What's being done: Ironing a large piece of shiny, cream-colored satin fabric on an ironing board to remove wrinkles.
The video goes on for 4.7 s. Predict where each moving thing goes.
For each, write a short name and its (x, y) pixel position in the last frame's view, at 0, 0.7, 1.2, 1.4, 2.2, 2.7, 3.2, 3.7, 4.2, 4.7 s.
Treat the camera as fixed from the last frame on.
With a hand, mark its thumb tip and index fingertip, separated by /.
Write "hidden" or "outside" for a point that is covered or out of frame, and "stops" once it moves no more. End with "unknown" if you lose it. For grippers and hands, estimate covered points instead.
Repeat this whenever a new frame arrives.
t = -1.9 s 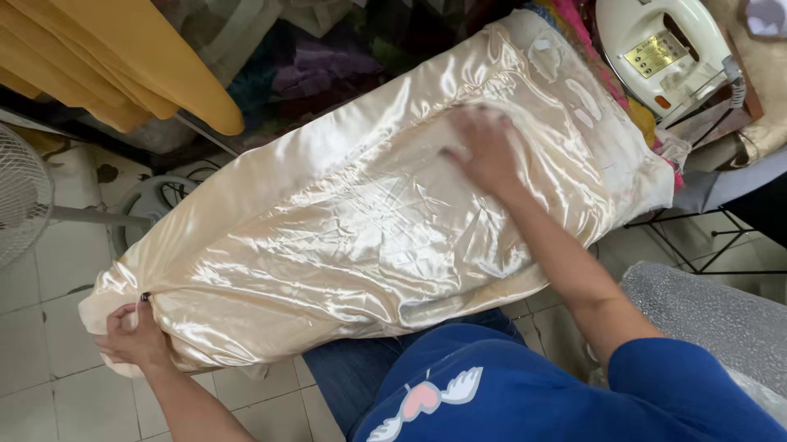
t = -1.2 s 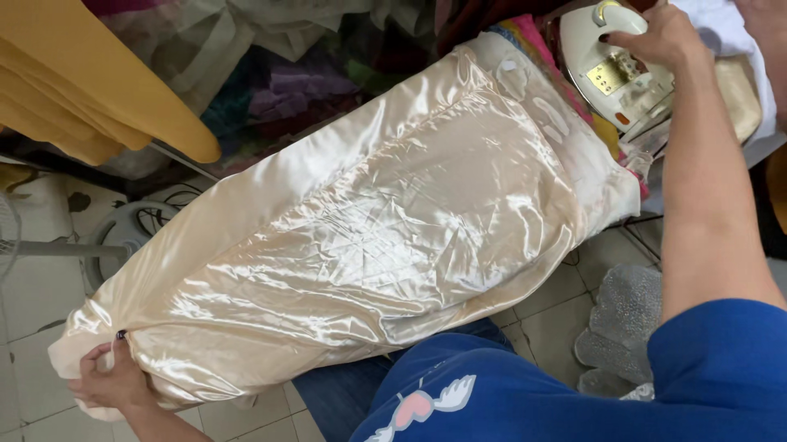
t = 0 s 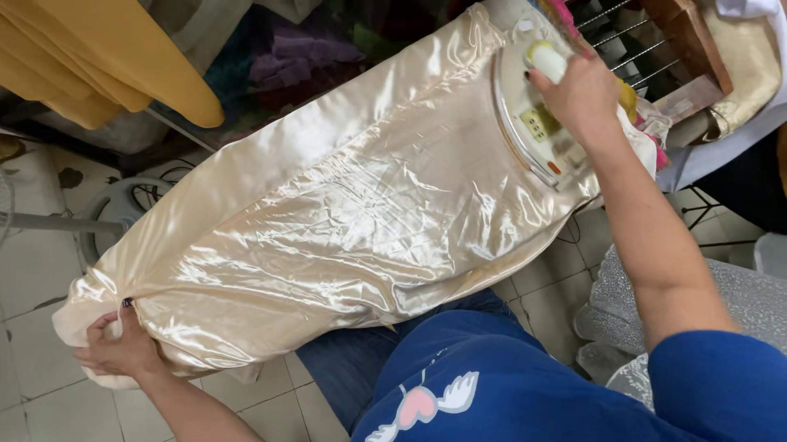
white clothes iron: (544, 108) (534, 94) (559, 139) (535, 107) (515, 158) (486, 95) (526, 148) (493, 136) (469, 181) (370, 171)
left hand: (125, 305)/(118, 318) (122, 305)/(114, 321) (124, 305)/(115, 320) (124, 306)/(115, 321) (124, 305)/(114, 320) (119, 306)/(95, 333) (124, 308)/(116, 324) stops
right hand: (533, 68)/(563, 99) (514, 54)/(556, 69) (550, 104)/(585, 129) (521, 65)/(557, 86) (503, 129)/(532, 138) (460, 55)/(494, 78) (514, 117)/(546, 125) (470, 117)/(494, 115) (458, 173)/(485, 160) (340, 184)/(352, 154)

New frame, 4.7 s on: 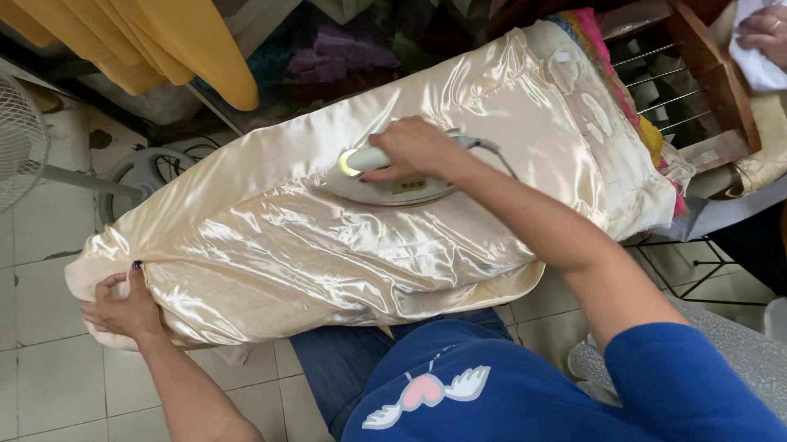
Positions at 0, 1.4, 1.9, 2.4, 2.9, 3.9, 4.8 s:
white clothes iron: (393, 169) (445, 129) (395, 117) (389, 175) (327, 169) (239, 212) (209, 245)
left hand: (134, 266)/(124, 280) (134, 269)/(123, 282) (135, 266)/(122, 281) (137, 269)/(123, 282) (125, 267)/(119, 279) (189, 291)/(177, 330) (144, 327)/(158, 343)
right hand: (362, 178)/(378, 152) (430, 138)/(451, 109) (367, 120)/(391, 97) (375, 193)/(387, 165) (308, 187)/(326, 155) (204, 233)/(215, 198) (170, 269)/(183, 229)

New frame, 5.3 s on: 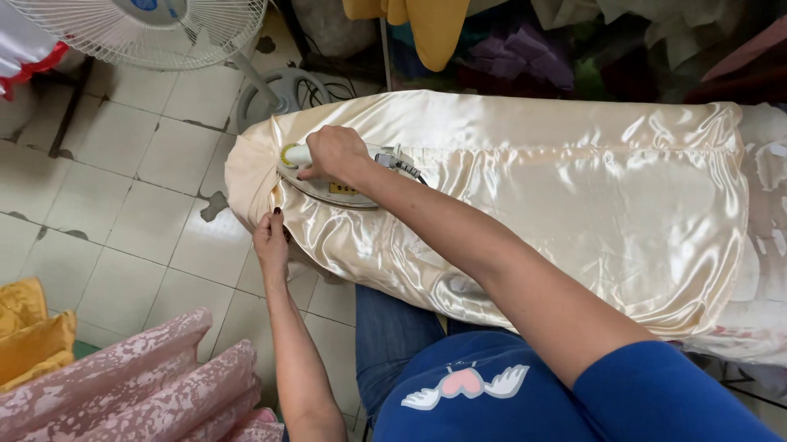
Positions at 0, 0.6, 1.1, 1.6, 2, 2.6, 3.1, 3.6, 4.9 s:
white clothes iron: (334, 174) (343, 196) (429, 165) (494, 175) (470, 202) (446, 158) (436, 211) (396, 152) (379, 193)
cream satin fabric: (489, 209) (513, 204) (503, 206) (487, 201) (478, 186) (488, 195) (483, 188) (491, 200) (487, 212)
left hand: (276, 212)/(282, 229) (261, 218)/(272, 228) (295, 207)/(290, 227) (286, 212)/(288, 214) (294, 207)/(293, 216) (294, 206)/(295, 216) (292, 204)/(295, 212) (294, 207)/(296, 217) (284, 221)/(291, 229)
right hand: (298, 177)/(318, 152) (310, 210)/(325, 185) (388, 168)/(413, 141) (470, 189)/(487, 159) (446, 217)/(467, 187) (413, 167)/(433, 136) (405, 218)/(433, 199) (363, 140)/(387, 120) (352, 191)/(370, 165)

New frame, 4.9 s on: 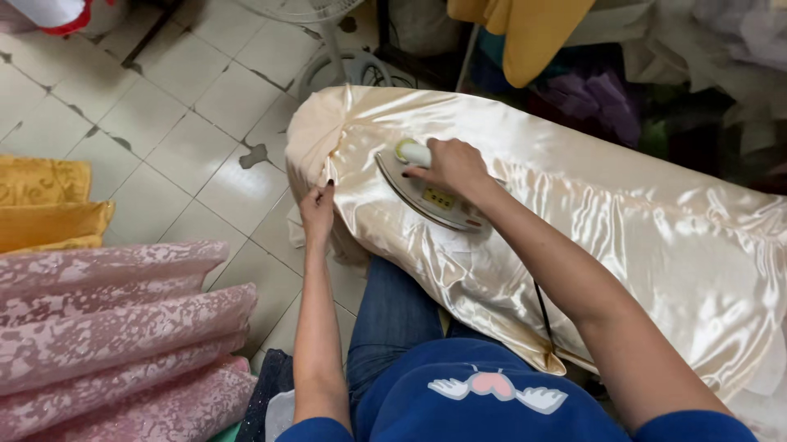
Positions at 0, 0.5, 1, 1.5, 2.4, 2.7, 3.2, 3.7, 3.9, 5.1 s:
white clothes iron: (433, 184) (432, 190) (427, 189) (375, 161) (362, 162) (389, 188) (382, 176) (486, 193) (569, 192) (526, 165)
cream satin fabric: (531, 231) (517, 222) (510, 219) stops
left hand: (331, 186)/(334, 195) (335, 231)/(339, 238) (377, 263)/(379, 271) (381, 262)/(381, 271) (377, 260)/(380, 269) (376, 262)/(378, 271) (374, 257)/(375, 266) (326, 183)/(320, 186) (338, 175)/(331, 185) (342, 174)/(327, 188)
right hand: (409, 174)/(432, 156) (406, 174)/(436, 166) (401, 170)/(433, 168) (338, 140)/(374, 134) (325, 139)/(360, 135) (353, 175)/(387, 171) (347, 162)/(380, 156) (460, 180)/(494, 171) (551, 167)/(585, 167) (502, 159)/(527, 147)

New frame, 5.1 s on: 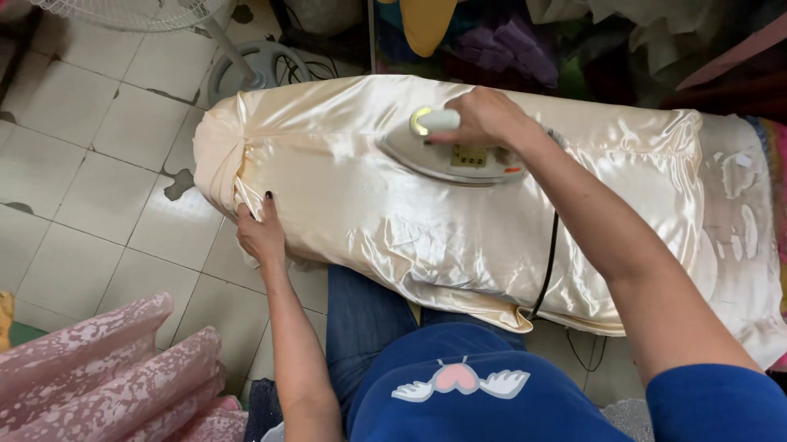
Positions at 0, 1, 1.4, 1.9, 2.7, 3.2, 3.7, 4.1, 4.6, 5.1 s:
white clothes iron: (455, 144) (389, 148) (338, 144) (290, 162) (271, 165) (342, 206) (309, 170) (397, 237) (459, 154) (449, 185)
left hand: (269, 195)/(257, 213) (268, 197)/(257, 214) (267, 198)/(258, 215) (254, 211)/(266, 222) (254, 213)/(266, 220) (252, 213)/(264, 214) (251, 210)/(260, 213) (253, 206)/(261, 216) (252, 206)/(259, 221) (278, 202)/(260, 217)
right hand: (428, 144)/(452, 123) (354, 140)/(386, 124) (300, 140)/(327, 121) (250, 170)/(275, 140) (223, 163)/(255, 142) (306, 210)/(336, 189) (268, 165)/(300, 147) (364, 253)/(392, 226) (429, 133)/(459, 124) (422, 178)/(453, 163)

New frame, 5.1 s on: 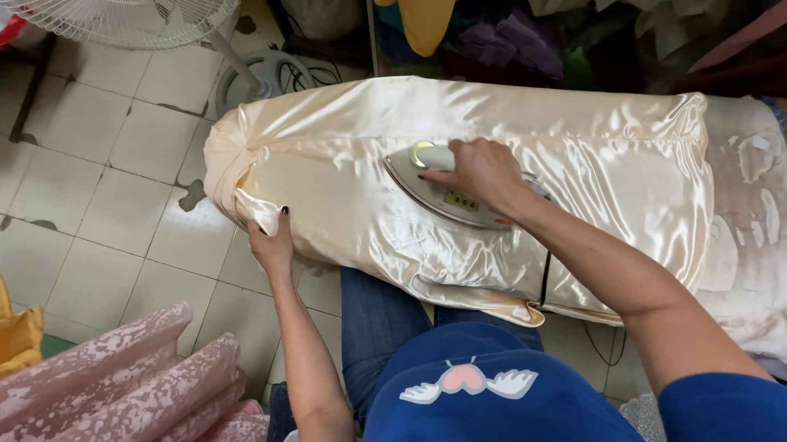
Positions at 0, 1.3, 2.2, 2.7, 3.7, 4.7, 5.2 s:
white clothes iron: (454, 184) (381, 138) (444, 243) (411, 208) (582, 194) (494, 145) (530, 262)
left hand: (286, 209)/(270, 224) (286, 207)/(268, 221) (283, 208)/(267, 221) (280, 211)/(267, 220) (358, 233)/(303, 199) (390, 241)/(337, 188) (318, 237)/(269, 221)
right hand: (426, 179)/(456, 162) (339, 132)/(369, 112) (417, 258)/(443, 239) (373, 216)/(399, 194) (555, 192)/(584, 178) (458, 134)/(488, 122) (500, 280)/(532, 265)

